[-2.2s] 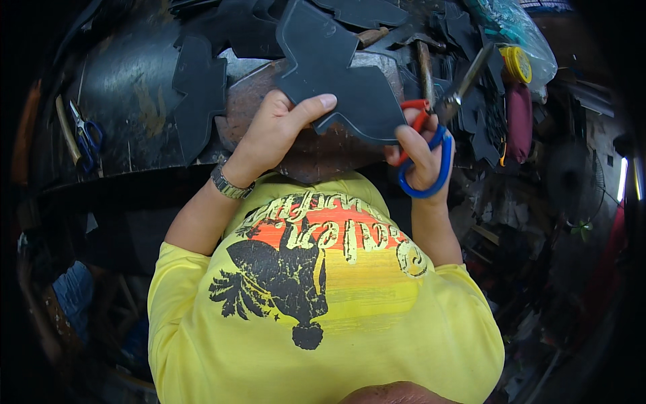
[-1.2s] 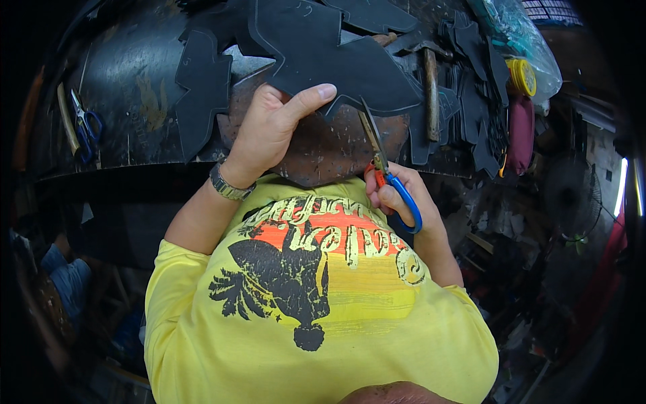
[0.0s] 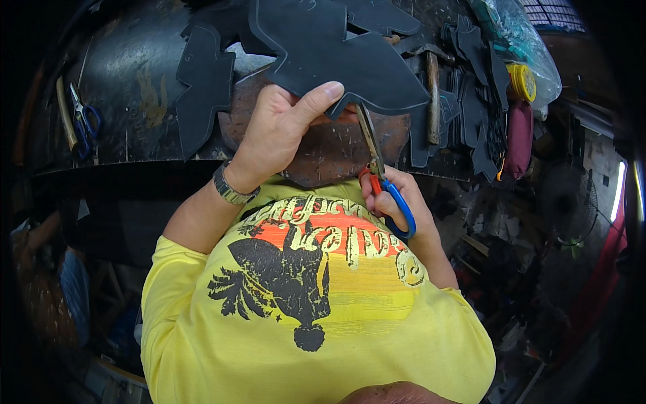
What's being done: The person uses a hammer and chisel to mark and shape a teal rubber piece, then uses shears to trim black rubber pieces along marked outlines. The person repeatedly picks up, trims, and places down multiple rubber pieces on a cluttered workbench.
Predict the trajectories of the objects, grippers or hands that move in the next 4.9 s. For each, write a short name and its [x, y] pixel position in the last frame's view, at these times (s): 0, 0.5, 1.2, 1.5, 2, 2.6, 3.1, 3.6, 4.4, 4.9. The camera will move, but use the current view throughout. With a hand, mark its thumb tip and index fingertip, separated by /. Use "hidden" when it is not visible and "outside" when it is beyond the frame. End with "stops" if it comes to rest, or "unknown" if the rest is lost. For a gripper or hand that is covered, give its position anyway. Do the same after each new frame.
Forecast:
shears with red and blue handles: [376, 168] [375, 167] [371, 173] [371, 170] [373, 171] [425, 149] [401, 153] [344, 150] [376, 166] [379, 172]
black rubber piece with marked outline: [335, 57] [335, 58] [332, 66] [337, 63] [332, 65] [404, 28] [378, 34] stops
black rubber piece with teal backing: [204, 87] [204, 87] [204, 87] [204, 87] [204, 87] [204, 87] [204, 87] [202, 65] [308, 87] [306, 87]
left hand: [332, 87]/[351, 91] [334, 87]/[346, 93] [331, 92]/[339, 92] [330, 90]/[339, 94] [330, 88]/[340, 93] [405, 46]/[392, 68] [345, 54]/[298, 48] [220, 98]/[177, 64] [323, 99]/[333, 91] [321, 101]/[333, 100]
right hand: [364, 197]/[369, 197] [359, 198]/[369, 197] [353, 202]/[367, 198] [353, 201]/[369, 197] [351, 202]/[367, 192] [405, 175]/[393, 172] [384, 184]/[379, 179] [336, 185]/[339, 183] [364, 197]/[366, 194] [370, 202]/[373, 201]

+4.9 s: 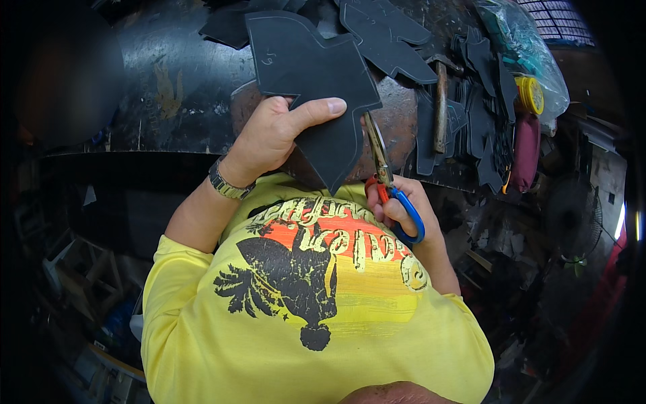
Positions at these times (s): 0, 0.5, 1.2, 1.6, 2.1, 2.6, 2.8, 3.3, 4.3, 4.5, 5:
shears with red and blue handles: [385, 177] [383, 176] [382, 176] [381, 178] [379, 179] [379, 181] [379, 182] [379, 182] [418, 157] [429, 122] [467, 117]
black rubber piece with teal backing: [317, 89] [320, 89] [318, 85] [318, 86] [312, 86] [310, 86] [310, 84] [308, 79] [299, 83] [352, 156] [360, 97]
left hand: [331, 104]/[343, 104] [333, 102]/[345, 105] [337, 104]/[345, 105] [336, 105]/[342, 103] [332, 108]/[335, 106] [328, 108]/[335, 106] [327, 105]/[336, 107] [326, 98]/[334, 101] [321, 121]/[326, 99] [315, 191]/[311, 161] [352, 156]/[362, 107]
right hand: [374, 205]/[377, 206] [372, 206]/[376, 204] [364, 207]/[373, 201] [364, 209]/[375, 202] [362, 213]/[374, 204] [363, 217]/[375, 206] [364, 217]/[376, 206] [364, 216]/[374, 205] [409, 193]/[393, 170] [390, 155]/[387, 139] [416, 123]/[413, 89]

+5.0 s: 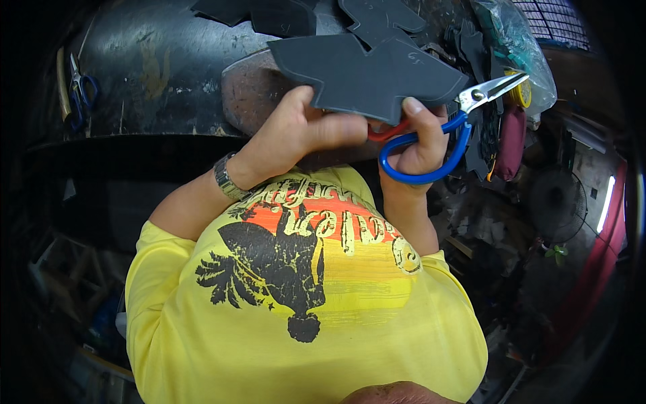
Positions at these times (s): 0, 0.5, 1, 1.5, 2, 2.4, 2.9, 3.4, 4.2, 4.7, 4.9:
shears with red and blue handles: [464, 104] [369, 161] [376, 159] [378, 162] [378, 161] [376, 160] [374, 160] [374, 163] stops
black rubber piece with teal backing: [363, 76] [310, 43] [318, 55] stops
left hand: [350, 136]/[358, 89] [304, 94]/[322, 74] [318, 98]/[338, 84] [320, 86]/[339, 81] [316, 104]/[340, 82] [306, 105]/[328, 91] [313, 103]/[337, 90] [306, 100]/[333, 89] [309, 100]/[335, 89] stops
right hand: [415, 106]/[411, 74] [356, 199]/[362, 180] [367, 193]/[366, 183] [365, 197]/[371, 187] [368, 196]/[369, 180] [360, 196]/[370, 181] [360, 195]/[370, 182] [361, 201]/[369, 185] [360, 200]/[368, 185] [354, 199]/[368, 184] [359, 201]/[366, 186]

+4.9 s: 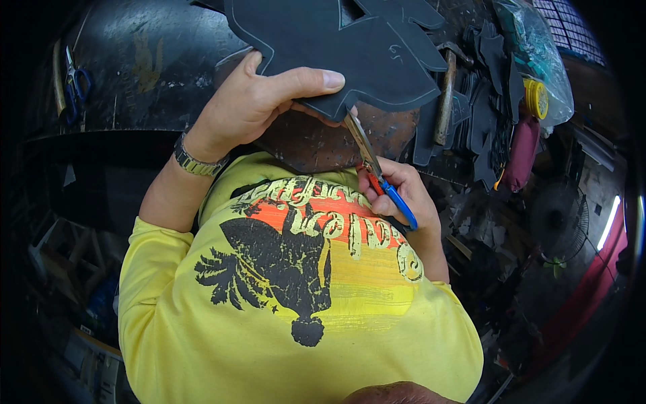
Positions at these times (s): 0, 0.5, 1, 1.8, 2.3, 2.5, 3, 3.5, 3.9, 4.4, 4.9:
shears with red and blue handles: [374, 169] [374, 170] [376, 169] [484, 92] stops
black rubber piece with marked outline: [409, 25] [409, 25] [409, 25] [409, 25] [409, 25] [409, 25] [409, 25] [409, 25] [411, 31] [384, 24] [386, 25]
black rubber piece with teal backing: [325, 49] [324, 50] [323, 36] [301, 65] [389, 126] [337, 137] [313, 133] [315, 130] [315, 131] [318, 128] [320, 128]
left hand: [314, 100]/[343, 86] [312, 101]/[342, 86] [293, 82]/[328, 67] [290, 84]/[311, 96] [282, 179]/[311, 220] [303, 86]/[306, 67] [324, 99]/[325, 74] [321, 82]/[326, 66] stops
right hand: [359, 209]/[368, 191] [363, 213]/[368, 192] [362, 210]/[377, 187] [482, 104]/[504, 105] [419, 136]/[417, 107] [369, 129]/[356, 111] [416, 111]/[419, 110] [468, 90]/[473, 90] [436, 74]/[436, 54] [407, 74]/[397, 56] [422, 47]/[427, 28]

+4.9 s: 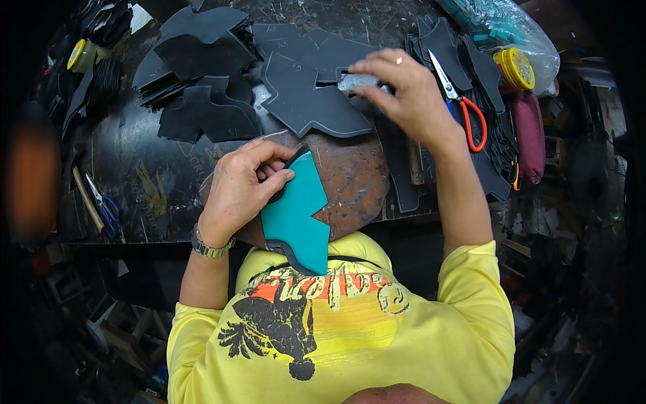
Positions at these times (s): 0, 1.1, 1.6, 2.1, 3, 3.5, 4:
wooden-handled awl-like chisel: hidden hidden [350, 67] [368, 63] [395, 155] [365, 168] [357, 174]
left hand: [288, 175]/[286, 157] [284, 172]/[285, 154] [291, 168]/[291, 147] [293, 168]/[295, 147] [296, 181]/[305, 160] stops
right hand: [363, 93]/[357, 70] [362, 73]/[355, 57] [361, 86]/[355, 73] [389, 61]/[391, 56] [358, 163]/[361, 144] [336, 159]/[331, 151] [331, 170]/[337, 162]

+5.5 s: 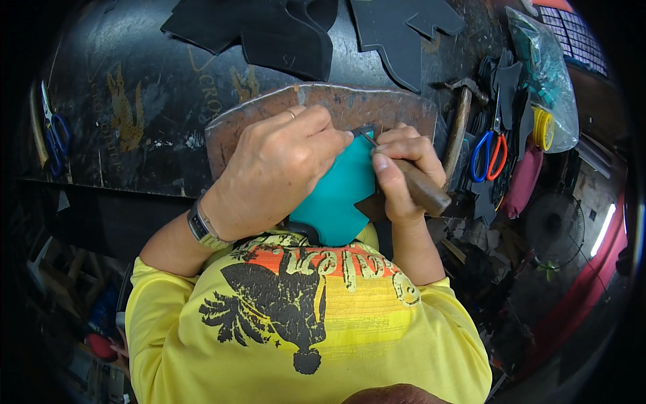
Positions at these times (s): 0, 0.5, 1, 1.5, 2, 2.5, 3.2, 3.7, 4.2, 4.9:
black rubber piece with teal backing: [338, 194] [336, 194] [336, 195] [333, 197] [333, 197] [330, 197] [323, 190] [318, 181] [324, 190] [325, 191]
wooden-handled awl-like chisel: [411, 178] [408, 177] [406, 176] [394, 185] [406, 175] [400, 179] [399, 182] [405, 190] [392, 206] [400, 206]
left hand: [331, 152]/[344, 138] [332, 150]/[344, 138] [332, 147]/[344, 135] [323, 153]/[331, 141] [323, 156]/[335, 142] [329, 159]/[329, 144] [359, 151]/[363, 137] [343, 144]/[350, 129] [347, 150]/[353, 140] [344, 154]/[351, 143]
right hand: [374, 156]/[385, 153] [372, 156]/[380, 156] [369, 156]/[377, 154] [356, 160]/[365, 159] [368, 156]/[376, 154] [362, 155]/[370, 156] [379, 159]/[391, 165] [374, 164]/[385, 164] [369, 174]/[383, 175] [370, 177]/[383, 175]

